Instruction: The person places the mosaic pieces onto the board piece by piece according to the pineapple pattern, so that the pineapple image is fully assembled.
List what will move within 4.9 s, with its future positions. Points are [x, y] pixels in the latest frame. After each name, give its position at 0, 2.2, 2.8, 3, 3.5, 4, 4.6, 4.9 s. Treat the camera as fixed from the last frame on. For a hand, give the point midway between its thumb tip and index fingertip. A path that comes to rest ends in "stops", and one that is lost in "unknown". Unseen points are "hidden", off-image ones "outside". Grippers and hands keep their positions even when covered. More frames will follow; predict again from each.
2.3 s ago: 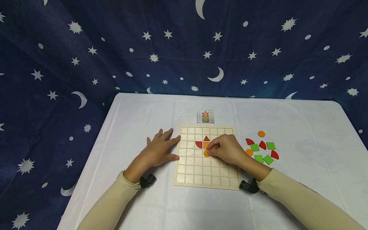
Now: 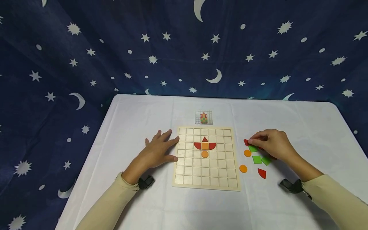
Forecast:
red quarter-circle piece: [247, 142] [227, 147] [217, 153] [214, 154] stops
right hand: [252, 142] [228, 147] [219, 154] [217, 155] stops

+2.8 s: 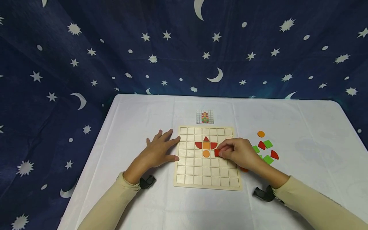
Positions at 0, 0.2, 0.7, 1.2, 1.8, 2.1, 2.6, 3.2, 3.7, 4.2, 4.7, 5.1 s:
red quarter-circle piece: [262, 146] [262, 146] [262, 146] [262, 146] [262, 146] [262, 146] [262, 146] [262, 146] [262, 146] [260, 146] [258, 147] [249, 144]
right hand: [221, 153] [218, 155] [218, 155] [217, 155] [217, 155] [217, 156] [223, 152] [259, 144] [266, 146] [263, 147] [262, 149] [250, 143]

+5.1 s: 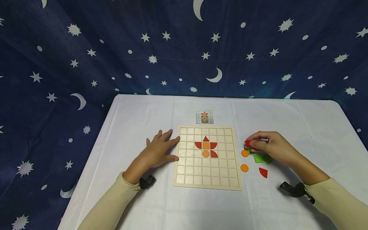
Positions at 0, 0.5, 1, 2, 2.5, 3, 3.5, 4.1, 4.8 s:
red quarter-circle piece: [248, 144] [228, 143] [213, 145] [198, 154] stops
right hand: [250, 143] [229, 142] [214, 144] [202, 153] [201, 153] [201, 154] [201, 154] [218, 149] [257, 150]

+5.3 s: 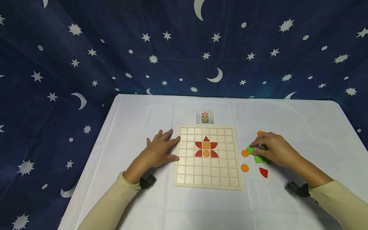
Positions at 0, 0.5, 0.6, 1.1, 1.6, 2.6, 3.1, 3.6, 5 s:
green square piece: [251, 150] [251, 150] [251, 150] [248, 147] [224, 153] [207, 162] stops
right hand: [254, 152] [254, 152] [254, 152] [250, 150] [227, 154] [210, 163] [209, 162] [210, 163] [246, 156]

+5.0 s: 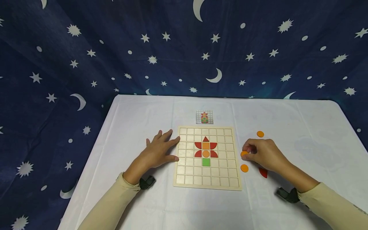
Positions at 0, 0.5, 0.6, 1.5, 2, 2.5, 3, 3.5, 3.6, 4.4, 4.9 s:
orange circle piece: [244, 154] [229, 157] [227, 158] [214, 162] stops
orange circle piece: [244, 168] [244, 168] [244, 168] [244, 168] [244, 168] [244, 168] [244, 168] [244, 168] [244, 168] [217, 157] [200, 160]
right hand: [246, 156] [231, 158] [229, 159] [218, 162] [218, 163] [219, 163] [239, 163] [245, 171] [245, 171] [219, 158] [200, 161]

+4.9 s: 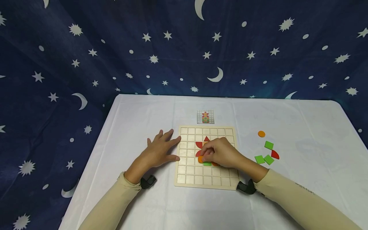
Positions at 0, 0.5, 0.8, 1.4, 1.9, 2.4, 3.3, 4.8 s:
orange circle piece: [262, 134] [262, 134] [262, 134] [262, 134] [262, 134] [262, 134] [260, 136] [210, 171]
right hand: [201, 160] [200, 161] [199, 163] [215, 153] [256, 132] [266, 132] [262, 137] [213, 172]

